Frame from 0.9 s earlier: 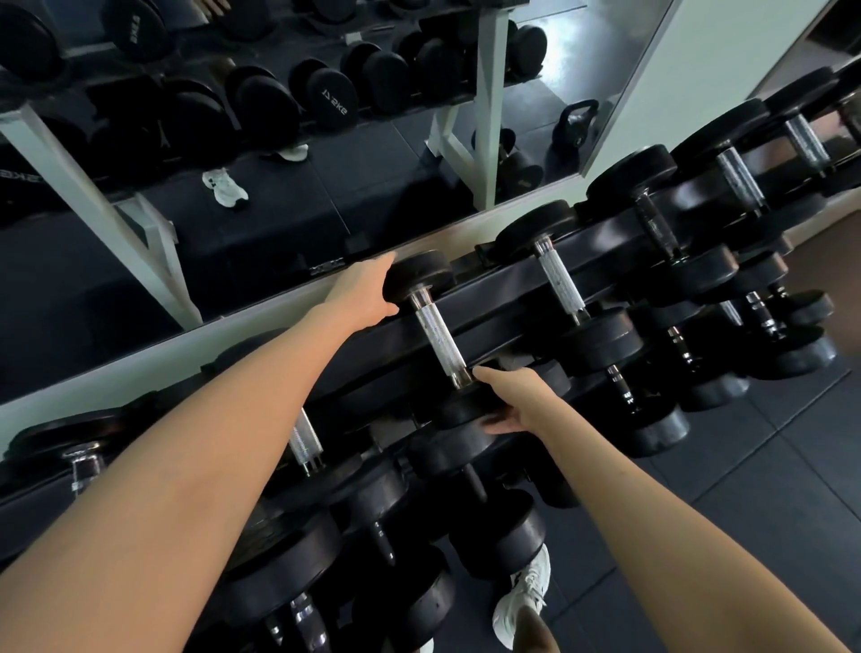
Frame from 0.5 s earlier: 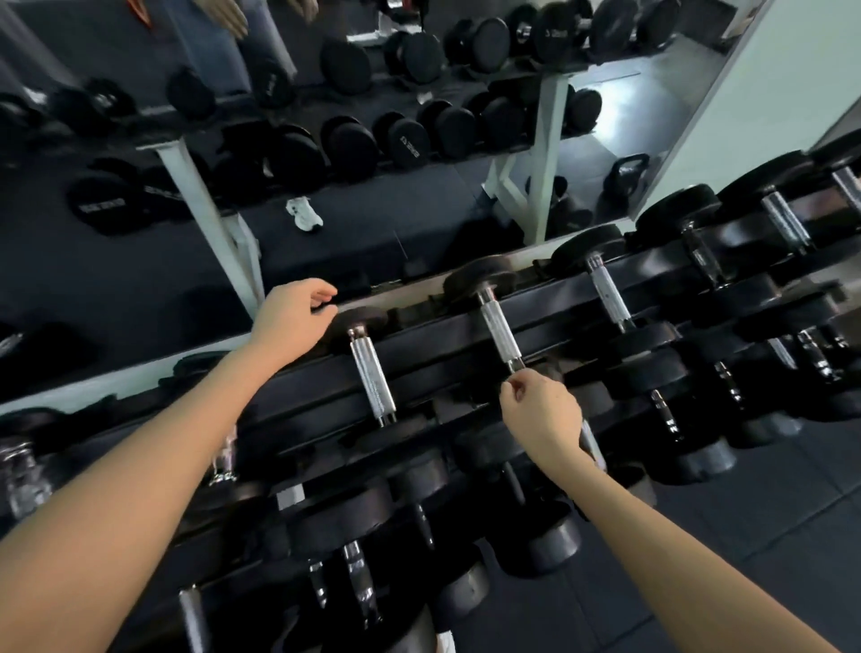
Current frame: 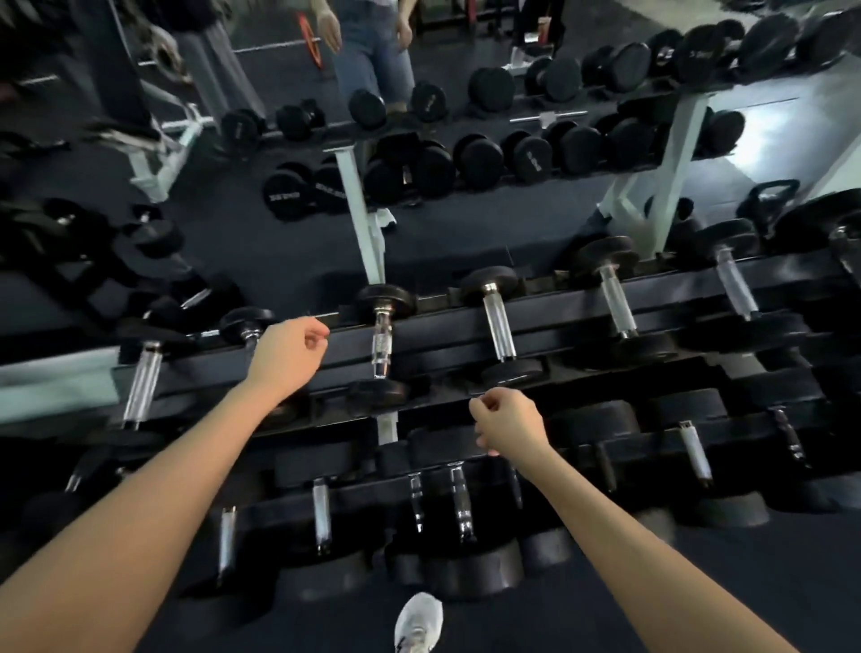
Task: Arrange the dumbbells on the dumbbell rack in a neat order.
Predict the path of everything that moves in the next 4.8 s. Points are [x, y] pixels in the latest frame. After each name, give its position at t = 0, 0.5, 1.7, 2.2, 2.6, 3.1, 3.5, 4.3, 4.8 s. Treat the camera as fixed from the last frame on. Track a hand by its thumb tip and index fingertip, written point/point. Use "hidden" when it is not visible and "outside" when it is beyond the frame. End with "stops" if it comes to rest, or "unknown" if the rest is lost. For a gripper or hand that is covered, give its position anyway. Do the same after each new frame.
left hand: [320, 341]/[326, 333] [329, 310]/[340, 301] [368, 296]/[376, 286] [262, 285]/[273, 285] [228, 338]/[236, 313] [245, 329]/[251, 323] [239, 333]/[245, 325] [130, 346]/[141, 326] [126, 346]/[136, 338]
right hand: [472, 403]/[469, 417] [373, 370]/[398, 393] [384, 381]/[409, 395] [345, 359]/[370, 364] [251, 376]/[302, 391] [264, 402]/[307, 406] [262, 403]/[307, 406] [148, 412]/[167, 429] [131, 432]/[133, 430]

